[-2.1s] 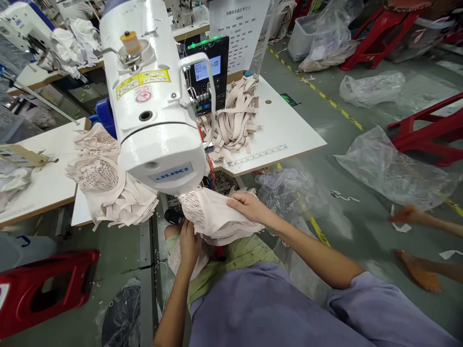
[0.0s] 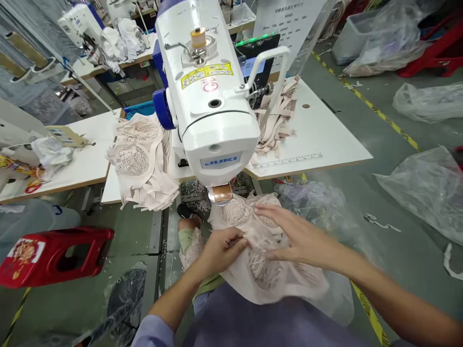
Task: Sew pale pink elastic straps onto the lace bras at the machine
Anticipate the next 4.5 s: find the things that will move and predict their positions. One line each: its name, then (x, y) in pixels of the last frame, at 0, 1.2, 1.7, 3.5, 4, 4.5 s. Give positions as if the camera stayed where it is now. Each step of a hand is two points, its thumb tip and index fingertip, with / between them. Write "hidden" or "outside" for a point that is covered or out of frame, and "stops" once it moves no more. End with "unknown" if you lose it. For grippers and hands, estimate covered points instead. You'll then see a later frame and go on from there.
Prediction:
pale pink lace bra: (262, 262) (233, 207) (231, 208) (230, 202) stops
left hand: (247, 241)/(248, 246) (210, 190)/(197, 201) (207, 190)/(195, 204) (211, 186)/(201, 186) (206, 186)/(197, 183) (207, 183)/(199, 182)
right hand: (264, 258)/(256, 233) (230, 185)/(232, 190) (252, 217)/(246, 222) unknown

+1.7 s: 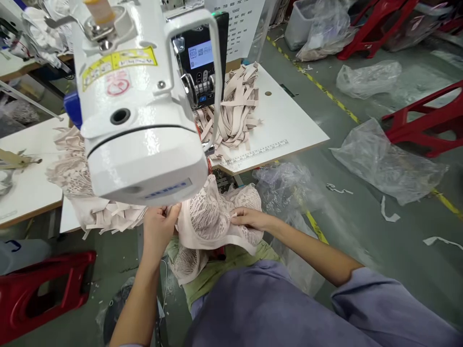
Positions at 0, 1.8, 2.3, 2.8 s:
left hand: (179, 204)/(166, 224) (182, 199)/(172, 201) (178, 199)/(167, 197) (178, 197)/(169, 196)

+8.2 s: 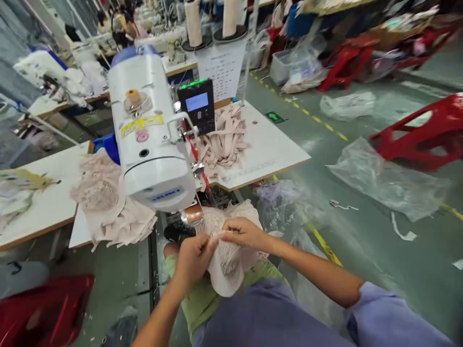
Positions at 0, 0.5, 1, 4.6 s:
pale pink lace bra: (226, 256) (207, 229) (206, 226) (208, 212)
left hand: (216, 239)/(209, 253) (182, 213)/(177, 227) (180, 214)/(170, 226) (175, 212)/(173, 215)
right hand: (218, 238)/(224, 241) (195, 209)/(203, 213) unknown

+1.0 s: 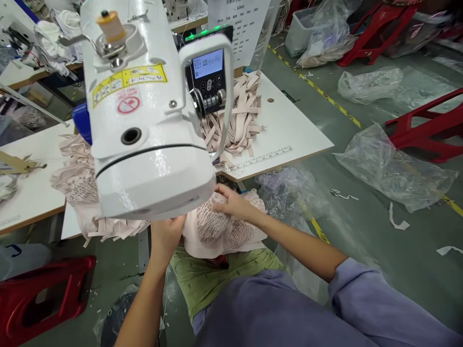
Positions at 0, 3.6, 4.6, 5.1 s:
pale pink lace bra: (214, 226) (215, 208) (208, 229) (209, 227)
left hand: (183, 210)/(171, 226) (177, 209)/(174, 211) unknown

